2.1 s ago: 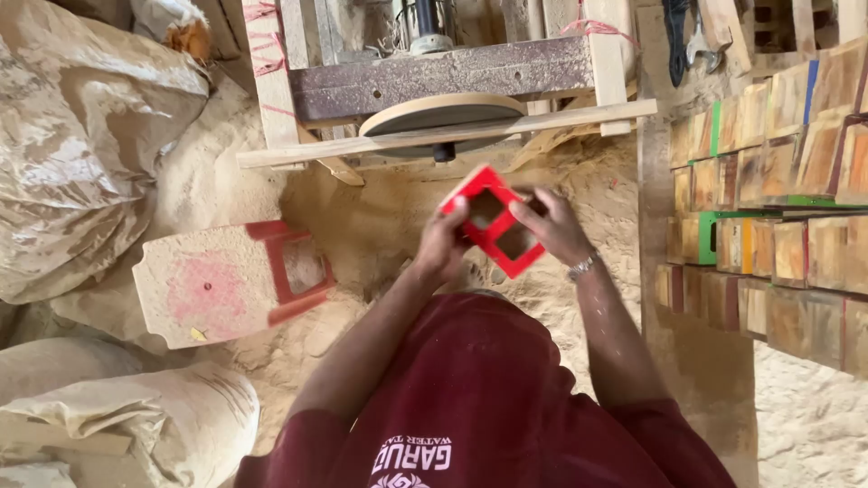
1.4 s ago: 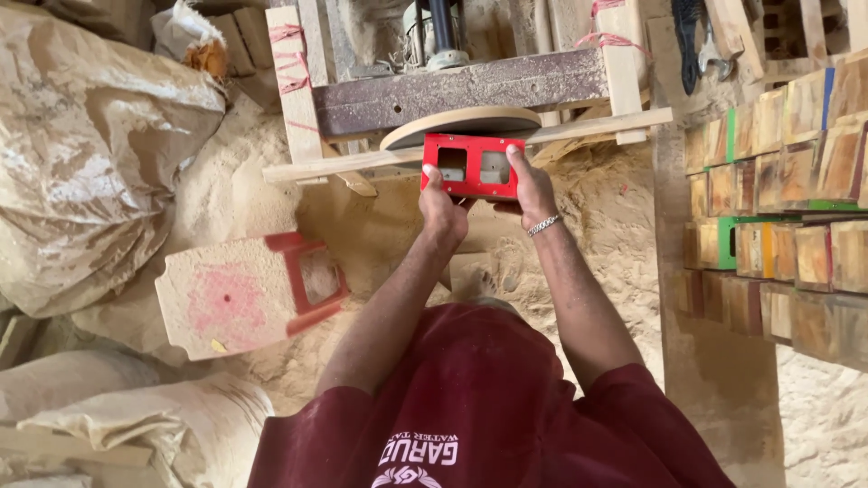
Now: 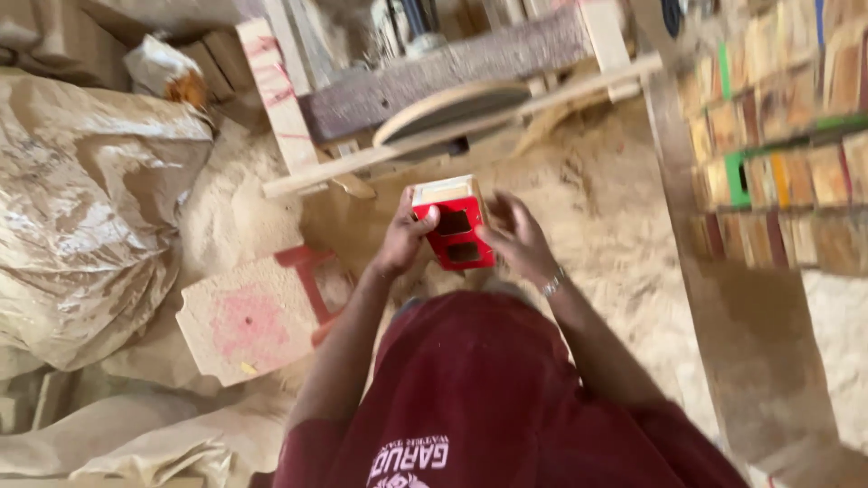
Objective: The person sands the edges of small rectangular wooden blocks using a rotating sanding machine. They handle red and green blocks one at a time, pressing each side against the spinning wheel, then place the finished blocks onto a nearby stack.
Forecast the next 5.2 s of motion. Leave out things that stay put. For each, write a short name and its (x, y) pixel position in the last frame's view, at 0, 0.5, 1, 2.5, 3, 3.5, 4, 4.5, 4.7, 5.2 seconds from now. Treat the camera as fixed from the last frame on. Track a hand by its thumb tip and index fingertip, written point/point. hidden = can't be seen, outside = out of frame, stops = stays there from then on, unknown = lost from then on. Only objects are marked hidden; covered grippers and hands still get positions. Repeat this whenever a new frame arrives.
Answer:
bright red-faced wooden block with two square holes: (454, 228) (448, 199) (450, 182) (468, 205) (459, 160) (457, 173) (472, 158) (448, 179) (447, 219) (440, 183)
left hand: (437, 208)/(435, 191) (414, 214)/(429, 217) (422, 200)/(440, 197) (425, 225)/(434, 222) (421, 170)/(440, 163) (418, 166)/(441, 161) (431, 159)/(450, 152) (423, 146)/(441, 151) (444, 183)/(443, 177) (413, 202)/(423, 197)
right hand: (484, 231)/(492, 200) (480, 168)/(466, 176) (470, 144)/(488, 167) (506, 184)/(501, 181) (493, 138)/(483, 150) (492, 157)/(482, 174) (505, 136)/(497, 152) (482, 186)/(465, 195) (476, 198)/(469, 199) (462, 142)/(455, 155)

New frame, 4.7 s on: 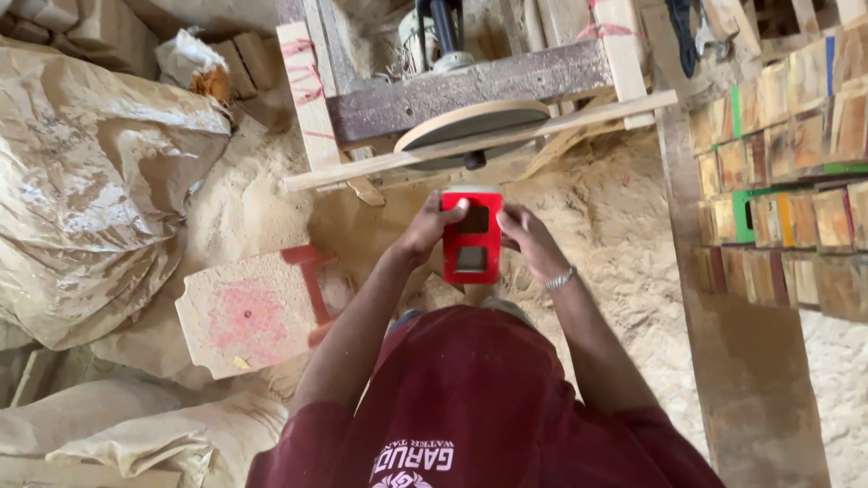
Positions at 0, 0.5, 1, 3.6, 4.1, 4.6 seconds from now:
bright red-faced wooden block with two square holes: (471, 236) (463, 199) (463, 199) hidden hidden hidden
left hand: (469, 200)/(467, 194) (437, 217)/(446, 213) (432, 206)/(450, 208) (571, 338)/(555, 335) (584, 345)/(573, 341) (538, 339)/(527, 336)
right hand: (500, 215)/(492, 216) (487, 159)/(478, 171) (487, 160)/(495, 191) unknown

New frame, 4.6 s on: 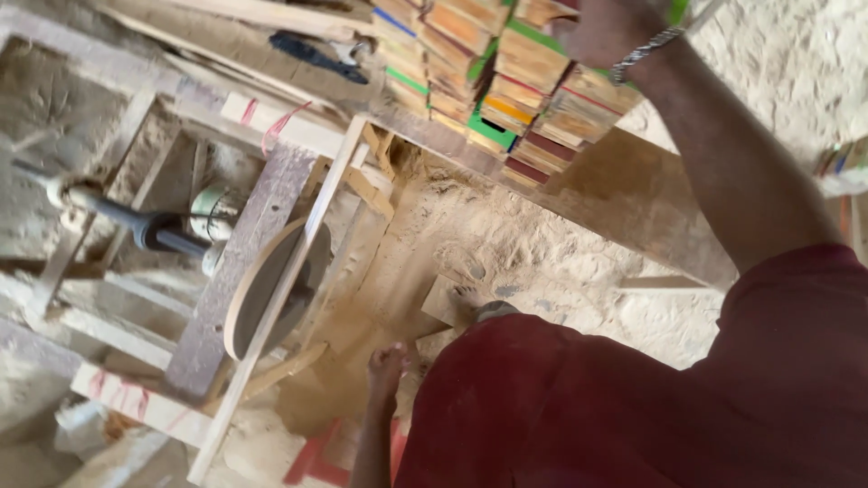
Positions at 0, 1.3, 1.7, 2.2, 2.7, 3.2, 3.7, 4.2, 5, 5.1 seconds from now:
maroon-faced wooden block with two square holes: (570, 11) (226, 366) (167, 362) (177, 359) (236, 291) (245, 234) (242, 294) (226, 340) (258, 323) (269, 308)
left hand: (401, 346)/(400, 350) (179, 417)/(186, 400) (125, 410)/(154, 386) (136, 407)/(165, 386) (193, 329)/(221, 326) (213, 268)/(233, 259) (216, 348)/(169, 334) (178, 363)/(195, 350) (220, 339)/(239, 335) (232, 325)/(250, 322)
right hand: (544, 27)/(569, 6) (215, 335)/(231, 347) (149, 336)/(173, 346) (171, 324)/(200, 342) (218, 262)/(246, 264) (228, 209)/(250, 234) (234, 288)/(220, 258) (197, 327)/(215, 326) (232, 304)/(254, 325) (241, 290)/(261, 311)

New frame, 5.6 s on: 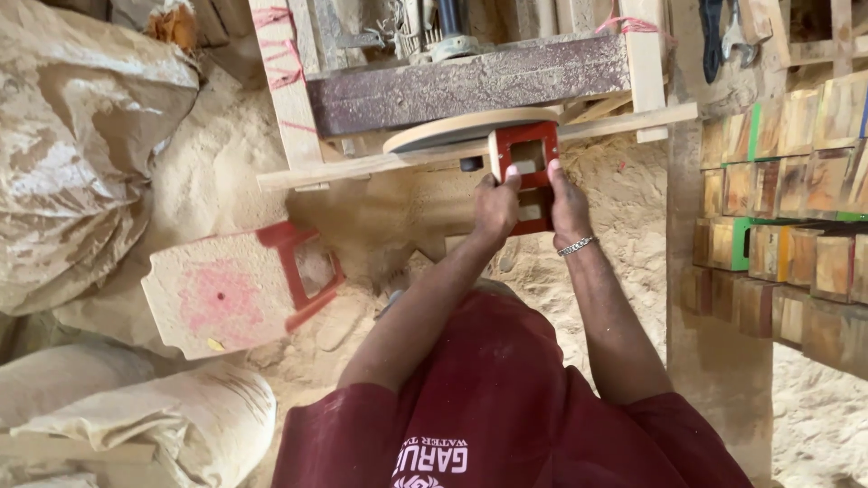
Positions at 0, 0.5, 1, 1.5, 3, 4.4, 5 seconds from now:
maroon-faced wooden block with two square holes: (526, 179) (522, 217) (414, 187) (366, 173) (554, 145) (440, 188) (505, 181)
left hand: (511, 177)/(506, 181) (494, 203)/(495, 197) (377, 205)/(384, 201) (324, 178)/(353, 191) (513, 156)/(513, 173) (423, 183)/(431, 189) (486, 175)/(482, 179)
right hand: (557, 166)/(537, 177) (538, 194)/(533, 196) (459, 178)/(442, 204) (410, 160)/(402, 194) (600, 143)/(578, 161) (463, 166)/(452, 195) (530, 160)/(511, 178)

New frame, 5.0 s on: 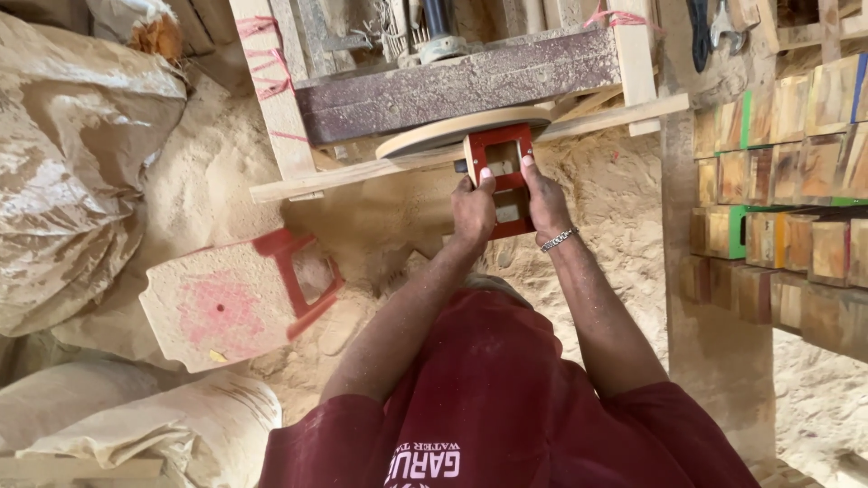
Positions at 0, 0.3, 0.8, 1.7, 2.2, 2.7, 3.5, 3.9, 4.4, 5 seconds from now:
maroon-faced wooden block with two square holes: (505, 182) (527, 167) (510, 209) (477, 151) (475, 166) (481, 174) (443, 195) (454, 155) (443, 156) (457, 153)
left hand: (485, 176)/(480, 180) (510, 160)/(489, 166) (493, 209)/(480, 181) (426, 152)/(446, 147) (432, 141)/(449, 143) (444, 140)/(458, 143) (420, 203)/(418, 196) (422, 171)/(441, 168) (408, 164)/(418, 163) (425, 164)/(437, 166)
right hand: (530, 160)/(510, 178) (555, 146)/(534, 159) (532, 195)/(528, 182) (520, 123)/(503, 142) (524, 160)/(498, 174) (528, 174)/(493, 191) (476, 164)/(471, 167) (478, 107)/(488, 132) (478, 115)/(496, 149) (485, 104)/(502, 135)

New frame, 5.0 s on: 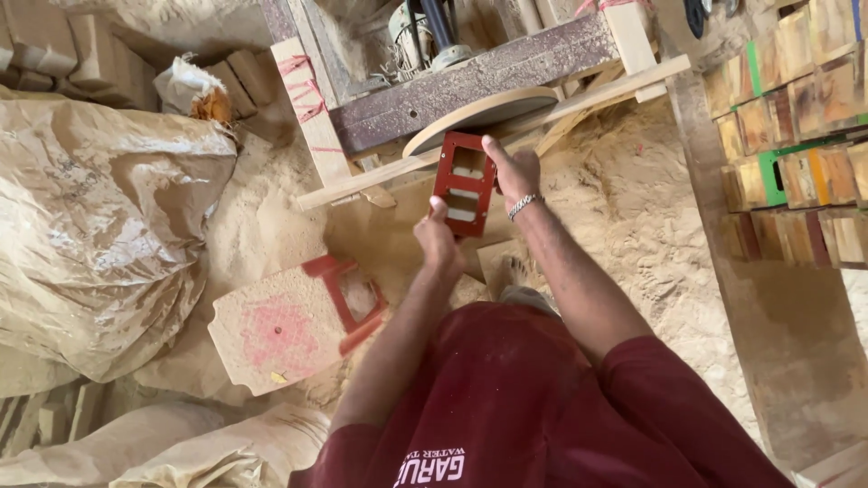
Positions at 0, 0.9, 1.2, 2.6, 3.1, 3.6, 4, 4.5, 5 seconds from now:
maroon-faced wooden block with two square holes: (465, 184) (490, 194) (476, 165) (473, 193) (461, 212) (467, 186) (449, 198) (461, 234) (507, 245)
left hand: (435, 197)/(448, 198) (446, 197)/(454, 194) (429, 175)/(450, 164) (440, 167)/(452, 168) (446, 211)/(446, 210) (445, 207)/(461, 203) (414, 207)/(423, 209) (436, 265)/(421, 237) (481, 275)/(472, 243)
right hand: (488, 137)/(506, 164) (516, 171)/(509, 176) (501, 133)/(494, 148) (507, 189)/(486, 198) (486, 179)/(475, 187) (482, 144)/(493, 161) (474, 162)/(490, 190) (504, 224)/(508, 211) (551, 228)/(557, 207)

